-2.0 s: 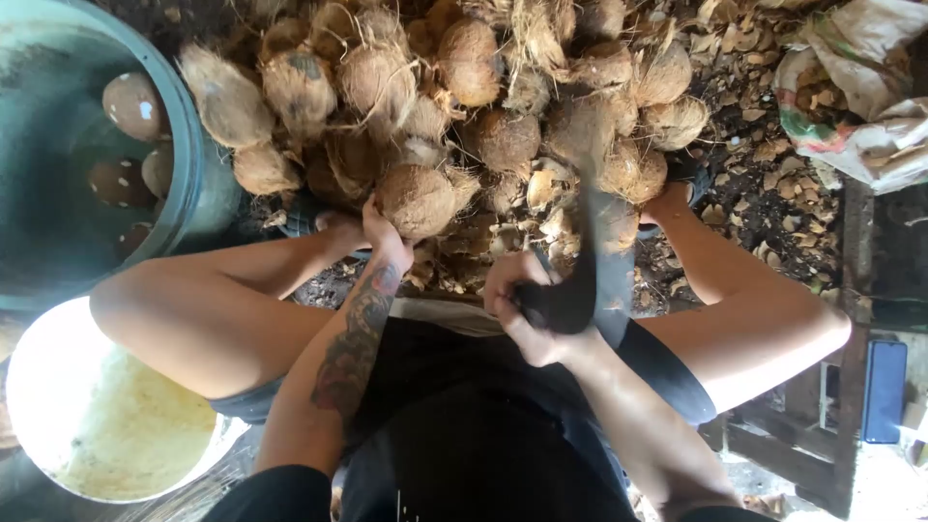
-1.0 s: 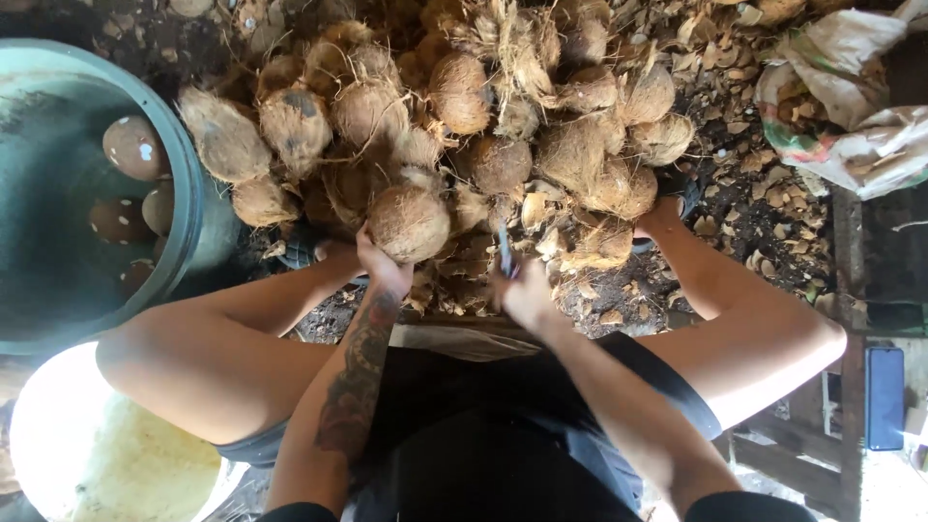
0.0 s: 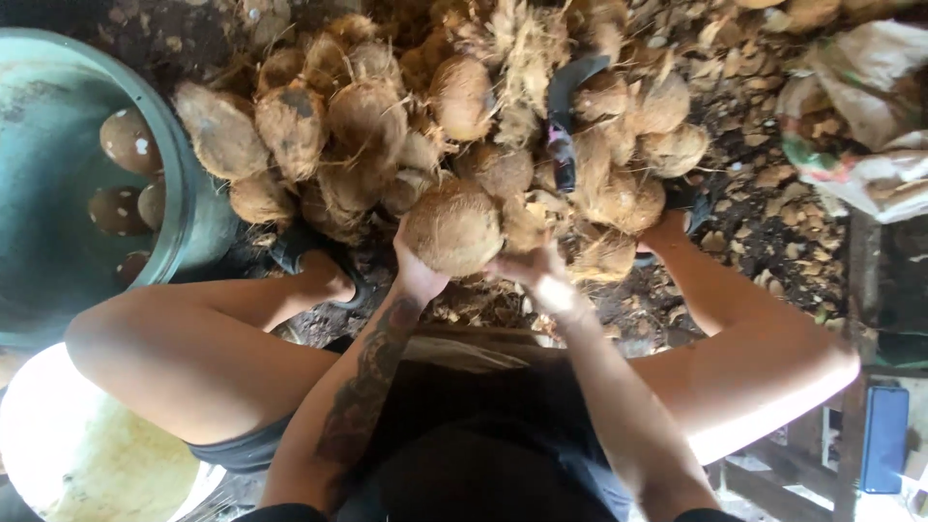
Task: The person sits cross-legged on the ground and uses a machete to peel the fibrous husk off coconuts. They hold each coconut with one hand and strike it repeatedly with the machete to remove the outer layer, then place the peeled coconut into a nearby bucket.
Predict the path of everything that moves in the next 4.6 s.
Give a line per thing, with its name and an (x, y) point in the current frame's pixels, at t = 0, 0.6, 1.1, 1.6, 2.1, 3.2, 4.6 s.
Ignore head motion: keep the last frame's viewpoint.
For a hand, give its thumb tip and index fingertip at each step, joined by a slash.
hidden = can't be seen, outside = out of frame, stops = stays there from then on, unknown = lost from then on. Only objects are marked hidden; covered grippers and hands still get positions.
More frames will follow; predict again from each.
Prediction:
brown coconut: (454, 229) (467, 283) (420, 238) (426, 231) (389, 196) (410, 242) (421, 242)
curved machete: (560, 113) (560, 113) (560, 113) (560, 113) (564, 109) (492, 341) (475, 309)
tuft of coconut husk: (525, 228) (597, 202) (564, 170) (508, 34) (548, 66) stops
left hand: (416, 208)/(444, 199) (451, 241)/(477, 241) (379, 203)/(422, 195) (390, 199)/(420, 193) (336, 165)/(387, 159) (376, 210)/(404, 224) (394, 208)/(382, 212)
right hand: (491, 269)/(479, 259) (494, 239)/(512, 217) (544, 184)/(564, 188) (524, 48)/(528, 52) (554, 172)/(584, 149) (484, 359)/(480, 353) (484, 386)/(487, 398)

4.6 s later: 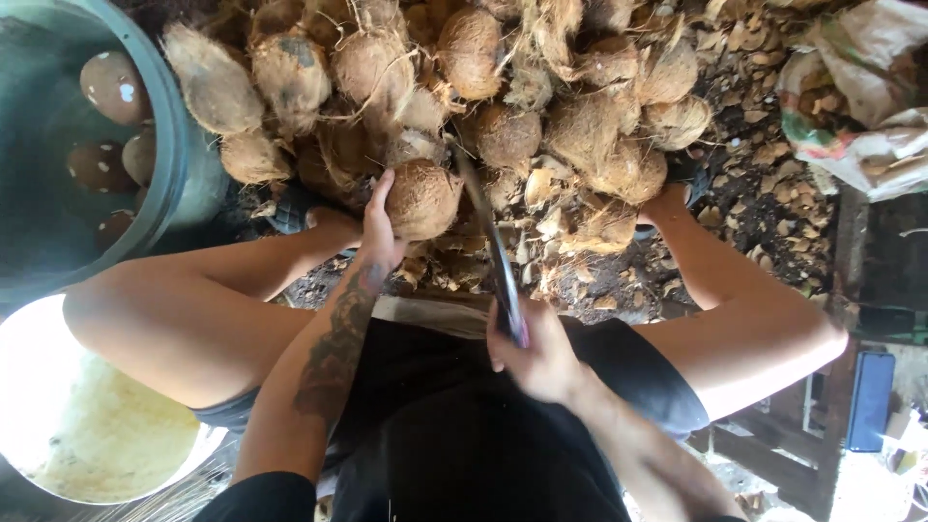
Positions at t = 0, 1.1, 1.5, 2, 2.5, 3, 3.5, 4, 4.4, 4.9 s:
brown coconut: (422, 200) (424, 210) (416, 210) (426, 212) (422, 208) (428, 207) (433, 215) (415, 206) (423, 204) (404, 190)
curved machete: (493, 246) (478, 254) (475, 241) (630, 338) (615, 353) (531, 238) (512, 229) (480, 258) (446, 295) (506, 248)
left hand: (396, 159)/(381, 169) (406, 171)/(413, 181) (391, 175)/(408, 178) (400, 181)/(418, 183) (397, 172)/(402, 173) (400, 176)/(408, 175) (402, 172)/(435, 174) (389, 168)/(408, 165) (389, 175)/(402, 187) (353, 150)/(398, 148)
right hand: (490, 338)/(494, 349) (488, 324)/(497, 331) (477, 312)/(481, 320) (505, 327)/(490, 323) (497, 327)/(496, 336) (483, 332)/(478, 350) (498, 300)/(499, 292) (481, 319)/(484, 328) (463, 360)/(492, 361) (500, 308)/(498, 306)

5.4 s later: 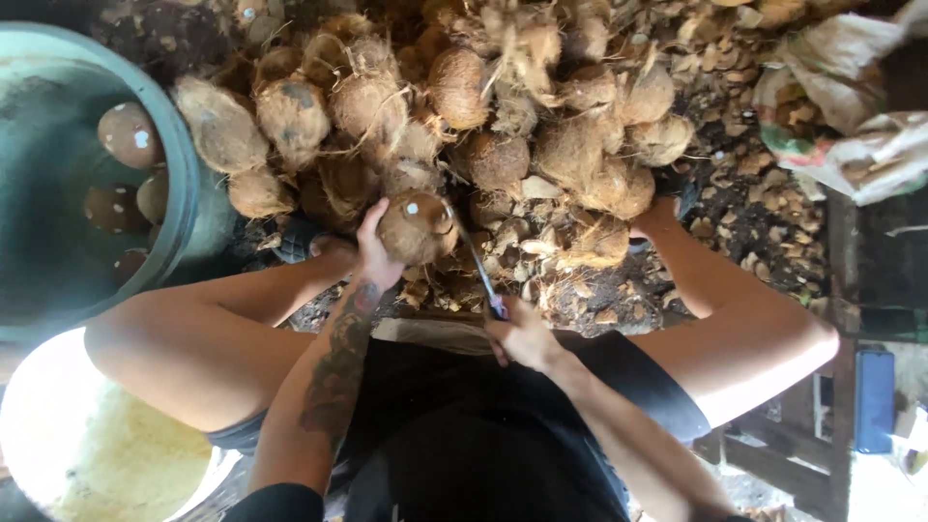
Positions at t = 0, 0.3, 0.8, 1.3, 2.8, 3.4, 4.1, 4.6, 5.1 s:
brown coconut: (416, 228) (409, 223) (406, 215) (419, 226) (395, 213) (409, 227) (416, 228) (410, 225) (403, 221)
curved machete: (478, 265) (678, 396) (524, 272) (470, 268) (508, 268) (504, 288) (497, 260) (492, 286) (460, 262)
left hand: (393, 191)/(409, 192) (375, 196)/(396, 195) (364, 181)/(401, 173) (391, 193)/(417, 190) (345, 182)/(376, 170) (365, 187)/(397, 181) (381, 198)/(411, 193) (383, 189)/(403, 185) (364, 195)/(388, 194)
right hand: (487, 330)/(484, 329) (495, 345)/(503, 347) (498, 310)/(497, 320) (494, 343)/(490, 343) (501, 327)/(502, 343) (501, 321)/(500, 329) (501, 317)/(500, 327) (486, 325)/(488, 338) (473, 321)/(487, 332)

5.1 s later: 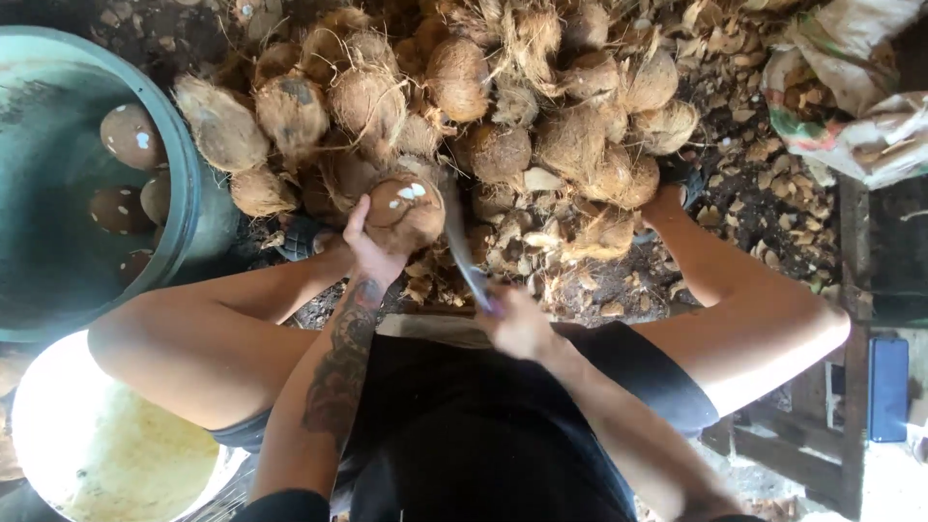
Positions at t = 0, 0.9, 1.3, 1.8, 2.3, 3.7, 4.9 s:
brown coconut: (405, 213) (422, 224) (412, 215) (408, 213) (414, 220) (410, 225) (407, 215)
curved machete: (463, 254) (507, 256) (483, 259) (660, 373) (564, 228) (607, 345) (475, 228)
left hand: (365, 188)/(390, 187) (407, 201)/(410, 196) (390, 192)/(398, 183) (387, 192)/(395, 182) (381, 189)/(403, 183) (379, 187)/(408, 192) (363, 190)/(402, 181)
right hand: (476, 313)/(491, 324) (499, 333)/(503, 343) (485, 318)/(484, 318) (498, 326)/(501, 322) (514, 316)/(513, 334) (482, 321)/(483, 313) (450, 317)/(455, 330)

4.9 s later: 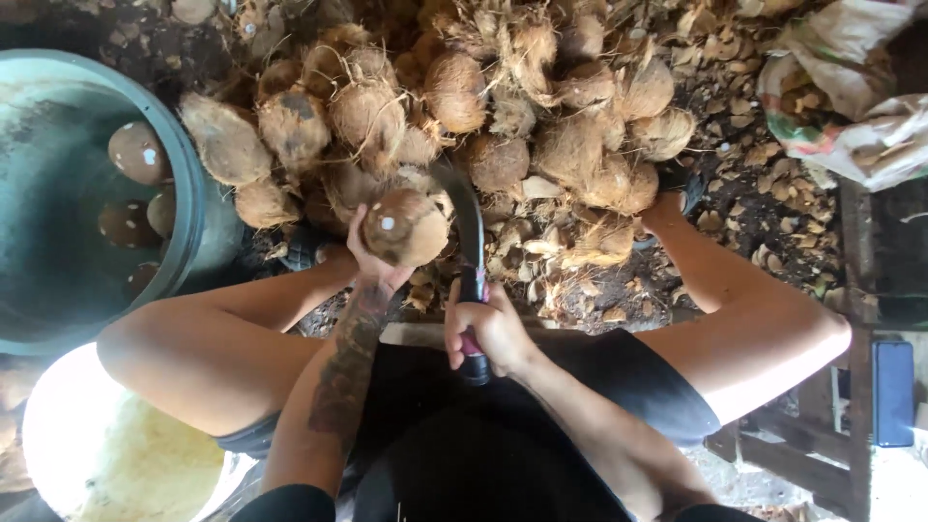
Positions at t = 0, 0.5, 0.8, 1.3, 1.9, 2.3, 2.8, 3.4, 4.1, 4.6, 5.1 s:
curved machete: (470, 239) (486, 272) (481, 326) (513, 334) (447, 295) (486, 304) (467, 289) (504, 270) (480, 244) (488, 255) (473, 269)
left hand: (361, 204)/(399, 194) (370, 201)/(393, 196) (377, 196)/(402, 193) (406, 227)/(402, 199) (378, 212)/(392, 219) (390, 202)/(411, 218) (406, 224)/(409, 211) (353, 198)/(418, 179) (386, 204)/(402, 195) (376, 197)/(404, 188) (396, 200)/(401, 197)
right hand: (447, 327)/(452, 340) (494, 332)/(497, 338) (496, 337)/(501, 328) (514, 369)/(518, 333) (513, 341)/(509, 338) (503, 339)/(505, 338) (493, 341)/(493, 322) (515, 323)/(514, 321) (493, 310)/(488, 308) (491, 314)/(488, 313) (477, 324)/(482, 333)

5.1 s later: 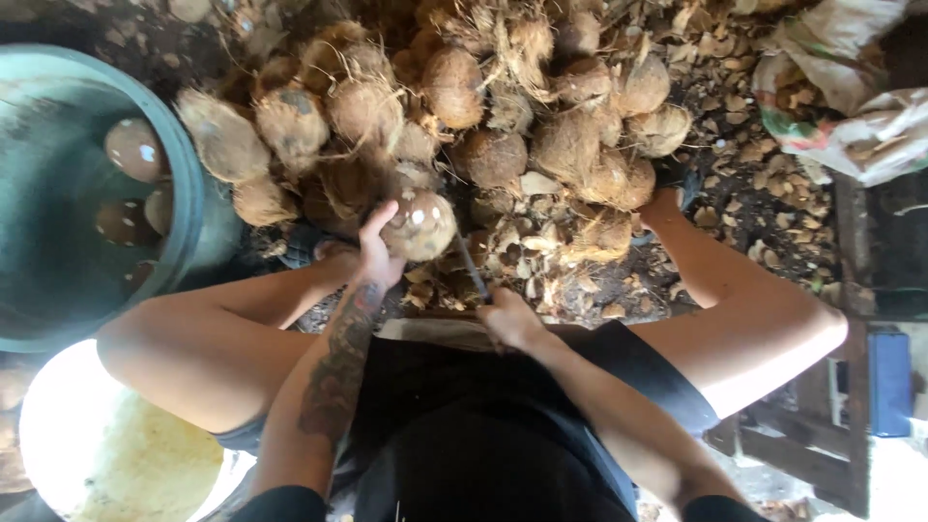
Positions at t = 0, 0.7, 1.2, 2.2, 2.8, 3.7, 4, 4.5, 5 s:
curved machete: (470, 264) (477, 256) (455, 261) (551, 228) (461, 247) (572, 268) (469, 261) (494, 297) (582, 255)
left hand: (393, 195)/(398, 193) (374, 192)/(400, 188) (385, 188)/(398, 191) (375, 180)/(399, 186) (388, 179)/(410, 179) (381, 190)/(405, 197) (383, 185)/(405, 189) (401, 194)/(403, 203) (402, 202)/(413, 212)
right hand: (475, 319)/(480, 328) (481, 311)/(479, 308) (483, 313)/(485, 301) (495, 303)/(498, 316) (474, 319)/(474, 313) (504, 313)/(513, 311) (477, 314)/(480, 316) (478, 302)/(475, 305) (504, 301)/(504, 305)

